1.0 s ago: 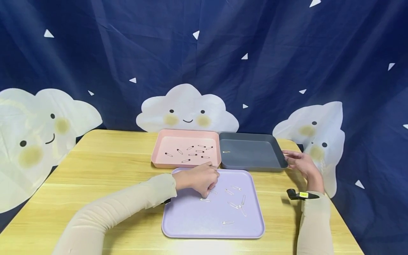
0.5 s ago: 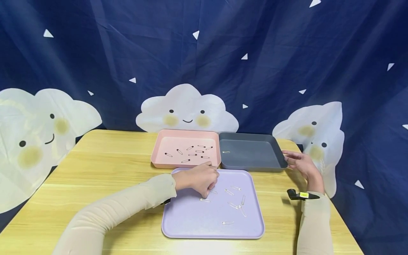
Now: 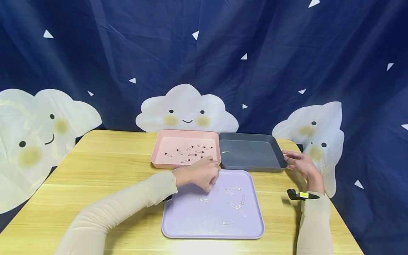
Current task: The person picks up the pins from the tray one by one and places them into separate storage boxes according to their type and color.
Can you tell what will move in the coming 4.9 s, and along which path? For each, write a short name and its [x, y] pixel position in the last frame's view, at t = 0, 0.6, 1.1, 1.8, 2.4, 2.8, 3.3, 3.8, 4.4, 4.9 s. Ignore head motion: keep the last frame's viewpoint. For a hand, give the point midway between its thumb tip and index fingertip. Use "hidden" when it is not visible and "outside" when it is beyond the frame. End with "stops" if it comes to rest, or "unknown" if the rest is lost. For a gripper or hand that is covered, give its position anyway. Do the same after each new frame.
gold safety pin: [215, 186] [222, 168] [229, 155] [233, 150] [232, 151] [231, 153] [231, 152] hidden hidden hidden
left hand: [209, 187] [215, 169] [222, 158] [225, 153] [225, 153] [224, 155] stops

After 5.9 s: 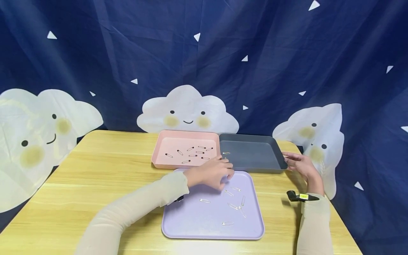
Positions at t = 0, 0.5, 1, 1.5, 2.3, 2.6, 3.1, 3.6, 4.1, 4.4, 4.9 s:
left hand: [224, 183] [224, 191] stops

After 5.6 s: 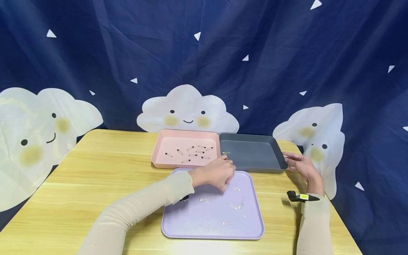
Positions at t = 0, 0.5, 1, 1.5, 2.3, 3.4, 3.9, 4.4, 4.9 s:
gold safety pin: [231, 185] [236, 165] [238, 154] [238, 153] [239, 155] [239, 162] stops
left hand: [224, 186] [227, 166] [229, 156] [230, 155] [232, 157] [233, 158] [233, 158] [233, 165] [234, 179]

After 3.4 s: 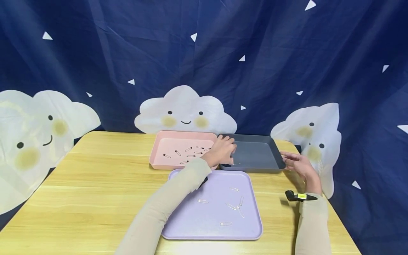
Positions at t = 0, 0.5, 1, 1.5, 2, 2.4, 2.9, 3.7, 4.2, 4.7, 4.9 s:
left hand: [231, 158] [231, 158] [231, 165] [232, 179] [232, 189] stops

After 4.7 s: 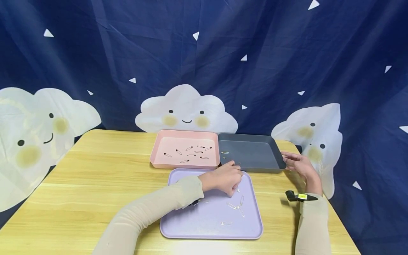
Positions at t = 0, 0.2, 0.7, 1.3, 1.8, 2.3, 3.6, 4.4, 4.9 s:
gold safety pin: [237, 190] [237, 188] [236, 182] [237, 169] [238, 156] [239, 150] [240, 153] [235, 159] [235, 159]
left hand: [231, 191] [231, 190] [231, 181] [230, 170] [232, 157] [233, 152] [236, 154] [235, 154] [231, 155]

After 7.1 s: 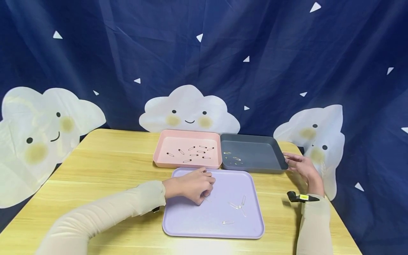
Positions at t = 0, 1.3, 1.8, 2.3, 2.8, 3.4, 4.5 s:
gold safety pin: [205, 198] [206, 198] [208, 197] [218, 177] [231, 154] [240, 139] [240, 142]
left hand: [201, 199] [201, 199] [202, 198] [213, 178] [225, 155] [234, 140] [234, 145]

